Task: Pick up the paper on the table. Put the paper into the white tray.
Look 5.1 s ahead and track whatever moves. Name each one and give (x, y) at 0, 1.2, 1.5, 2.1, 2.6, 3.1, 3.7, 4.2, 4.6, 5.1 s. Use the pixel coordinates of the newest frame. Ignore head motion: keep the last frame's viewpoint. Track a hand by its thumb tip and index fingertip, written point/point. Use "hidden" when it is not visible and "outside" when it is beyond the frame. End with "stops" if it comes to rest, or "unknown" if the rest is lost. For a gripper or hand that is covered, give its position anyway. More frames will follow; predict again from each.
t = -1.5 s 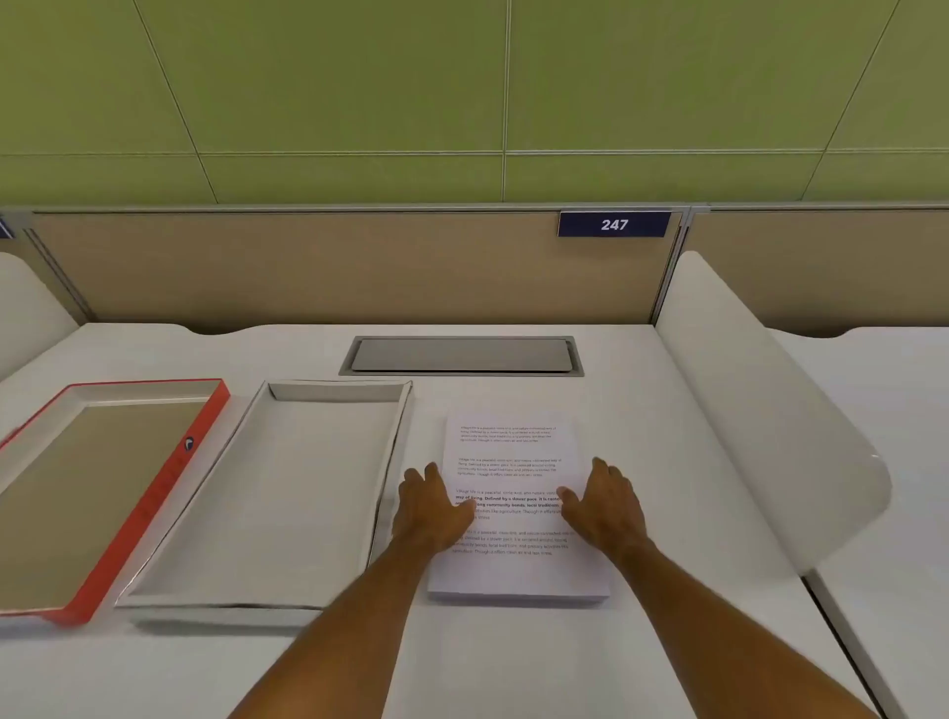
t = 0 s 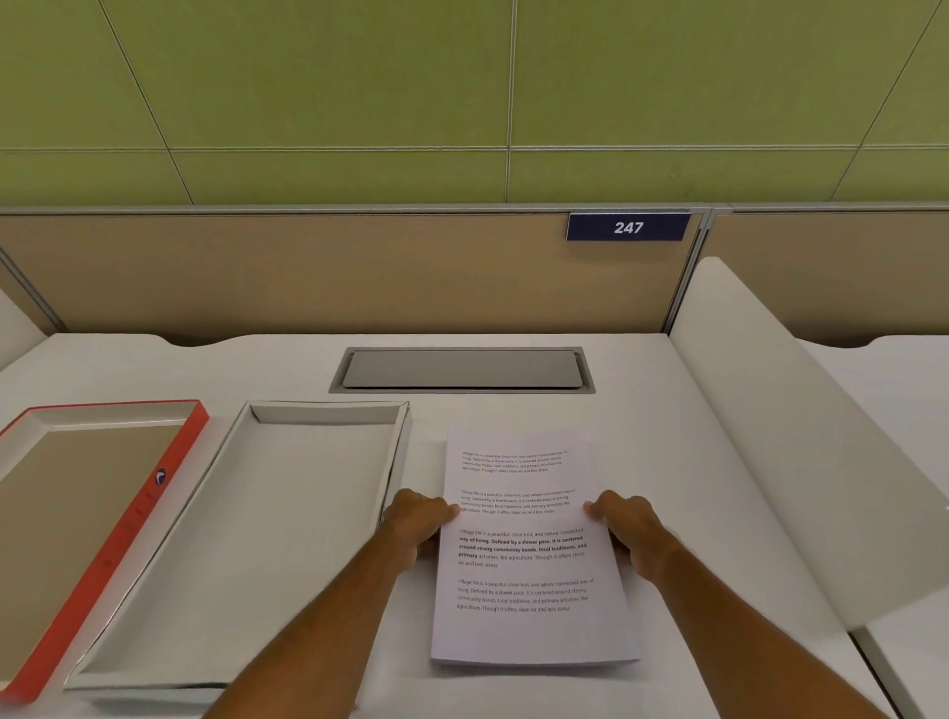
stack of printed white paper: (523, 534) (533, 462) (534, 468) (534, 470) (535, 466) (530, 470) (450, 476) (315, 509) (293, 524) (294, 523)
left hand: (457, 514)/(449, 517) (462, 441)/(450, 420) (479, 428)/(460, 393) (444, 451)/(433, 430) (448, 481)/(435, 461) (441, 474)/(433, 459) (345, 462)/(343, 462) (222, 486)/(220, 481) (217, 491)/(202, 486) (232, 486)/(209, 484)
right hand: (593, 512)/(590, 521) (604, 441)/(594, 419) (598, 434)/(588, 391) (613, 457)/(614, 429) (612, 486)/(609, 467) (618, 474)/(611, 461) (525, 450)/(524, 461) (369, 486)/(376, 492) (340, 495)/(356, 496) (346, 491)/(350, 490)

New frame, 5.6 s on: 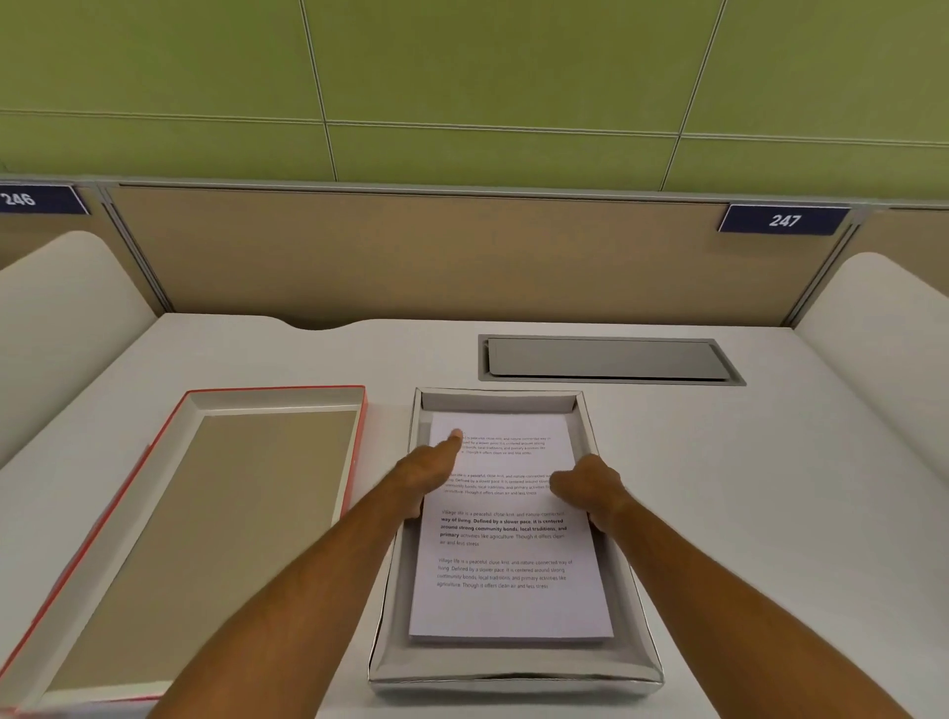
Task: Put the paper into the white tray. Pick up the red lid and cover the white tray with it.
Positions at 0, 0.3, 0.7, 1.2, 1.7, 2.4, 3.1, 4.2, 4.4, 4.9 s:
red box lid: (225, 526) (225, 526) (225, 526) (225, 526) (225, 526) (225, 526) (225, 526) (224, 521) (222, 481) (278, 449)
left hand: (457, 428)/(442, 458) (444, 419)/(449, 459) (474, 464)/(443, 474) (458, 633)/(441, 515) (453, 626)/(438, 518) (502, 602)/(443, 498) (463, 629)/(382, 530) (296, 552)/(308, 551) (258, 468)/(256, 471) (87, 388)/(115, 395)
right hand: (556, 480)/(563, 486) (554, 467)/(556, 481) (539, 489)/(551, 494) (563, 638)/(568, 527) (568, 626)/(574, 528) (508, 581)/(551, 486) (459, 638)/(485, 496) (379, 543)/(437, 467) (364, 520)/(416, 457) (362, 509)/(345, 519)

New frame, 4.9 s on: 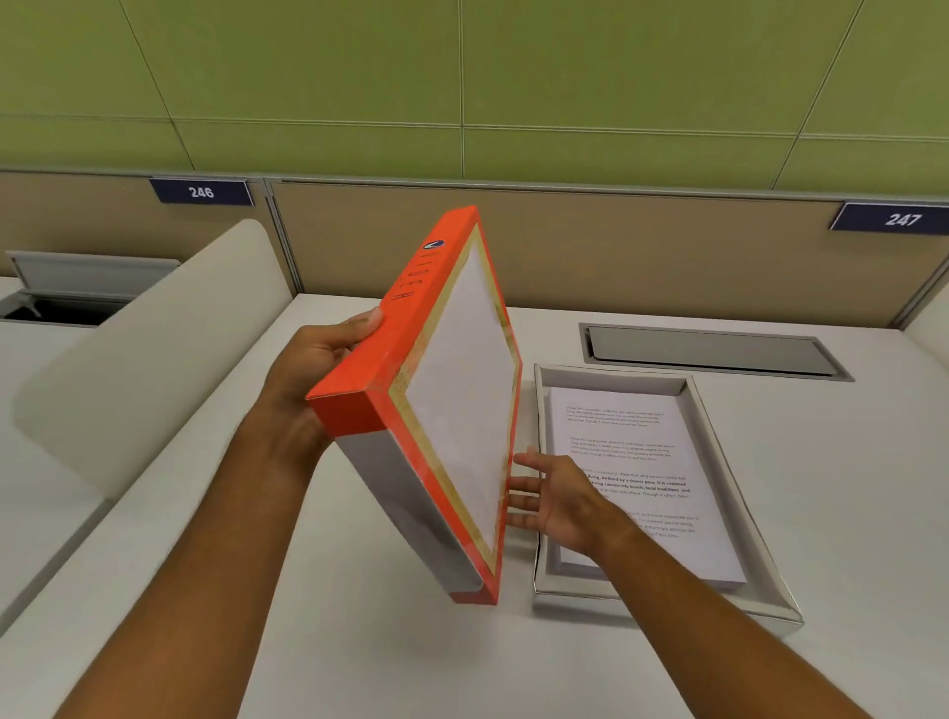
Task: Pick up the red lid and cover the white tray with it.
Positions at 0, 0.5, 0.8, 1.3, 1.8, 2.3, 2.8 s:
red box lid: (445, 400) (532, 400) (606, 420) (639, 451) (632, 462) (631, 469) (628, 476)
left hand: (384, 320)/(413, 323) (409, 396)/(431, 388) (496, 396)/(496, 418) (542, 455)/(531, 465) (540, 467)/(531, 478) (539, 472)/(534, 483) (541, 459)/(532, 460)
right hand: (522, 453)/(503, 462) (647, 426)/(630, 425) (726, 437)/(712, 438) (758, 462)/(746, 460) (750, 461)/(738, 465) (745, 476)/(735, 482) (737, 469)/(735, 474)

